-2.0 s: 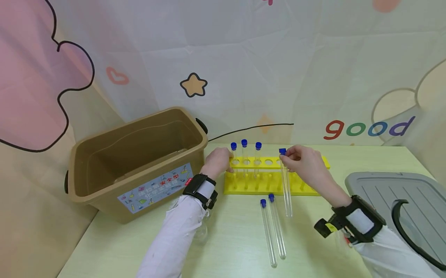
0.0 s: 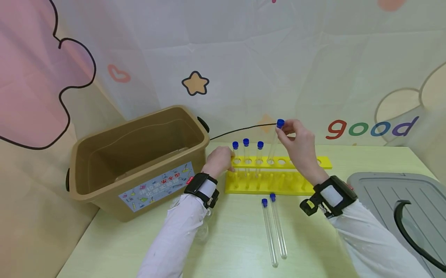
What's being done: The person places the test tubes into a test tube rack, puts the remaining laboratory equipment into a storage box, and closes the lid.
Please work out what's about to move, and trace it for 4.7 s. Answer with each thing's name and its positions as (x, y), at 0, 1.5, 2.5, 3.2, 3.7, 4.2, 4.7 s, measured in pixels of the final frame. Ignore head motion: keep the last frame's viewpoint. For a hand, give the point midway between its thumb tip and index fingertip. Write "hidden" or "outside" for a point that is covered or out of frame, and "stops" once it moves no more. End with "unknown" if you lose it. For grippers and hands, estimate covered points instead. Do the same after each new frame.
blue-capped test tube: (275, 142) (271, 159) stops
right hand: (278, 130) (275, 146) (273, 148) (276, 145) (280, 151) (273, 176) (274, 189)

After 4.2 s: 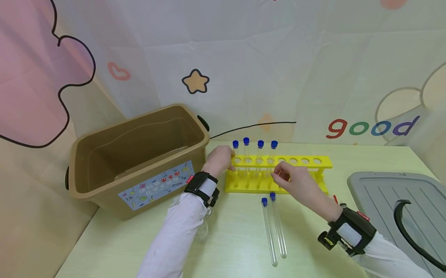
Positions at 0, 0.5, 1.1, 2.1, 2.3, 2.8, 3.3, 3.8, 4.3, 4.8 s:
blue-capped test tube: (278, 225) (278, 225) (278, 225) (282, 226) (283, 224) (282, 220) (279, 211) (277, 202) (278, 192) (284, 173)
right hand: (274, 175) (274, 188) (274, 199) (274, 205) (274, 203) (273, 197) (272, 190) (273, 182) (276, 173) (285, 156)

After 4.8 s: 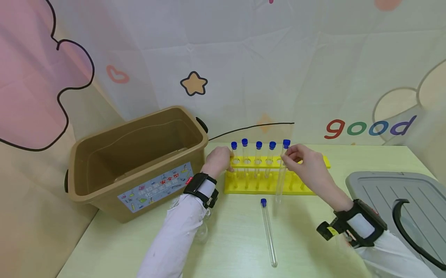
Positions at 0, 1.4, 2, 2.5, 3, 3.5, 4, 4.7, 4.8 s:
blue-capped test tube: (282, 173) (291, 137) (288, 143) (286, 151) (284, 156) (283, 158) stops
right hand: (283, 156) (295, 128) (291, 134) (288, 141) (286, 146) (284, 149) (283, 151) stops

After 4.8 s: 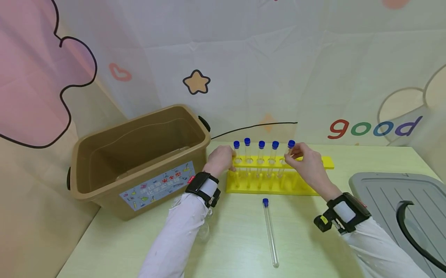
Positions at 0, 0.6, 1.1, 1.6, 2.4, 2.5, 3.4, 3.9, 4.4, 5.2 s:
blue-capped test tube: (270, 232) (270, 232) (270, 232) (270, 232) (270, 232) (271, 233) (277, 231) (276, 225) (273, 209) (292, 166)
right hand: (287, 153) (301, 138) (279, 158) (268, 178) (266, 198) (266, 200) (266, 208) (266, 200) (268, 184) (296, 149)

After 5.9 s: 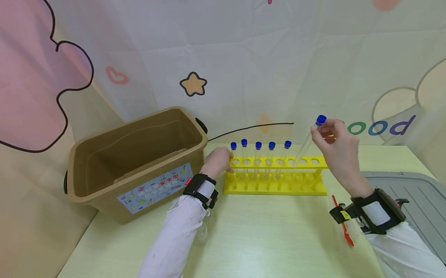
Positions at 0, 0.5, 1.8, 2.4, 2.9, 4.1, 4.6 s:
blue-capped test tube: (308, 141) (301, 143) (293, 159) (293, 161) (293, 161) (296, 154) (296, 154)
right hand: (313, 129) (305, 132) (295, 149) (296, 157) (294, 165) (298, 156) (270, 169)

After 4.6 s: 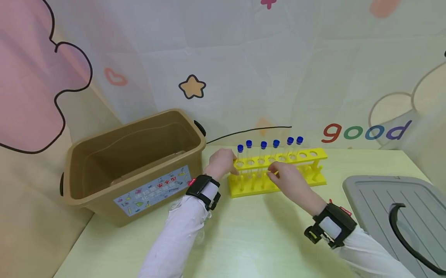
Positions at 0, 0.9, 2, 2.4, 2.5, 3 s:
blue-capped test tube: (272, 158) (277, 153) (295, 145) (301, 144) (304, 143) hidden
blue-capped test tube: (284, 158) (286, 152) (304, 144) (311, 143) (314, 143) hidden
blue-capped test tube: (294, 157) (297, 151) (315, 144) (322, 143) (325, 142) hidden
yellow test tube rack: (278, 172) (282, 167) (299, 159) (305, 157) (308, 157) hidden
left hand: (240, 163) (239, 163) (193, 160) stops
right hand: (268, 171) (268, 169) (285, 158) (292, 156) (294, 155) unknown

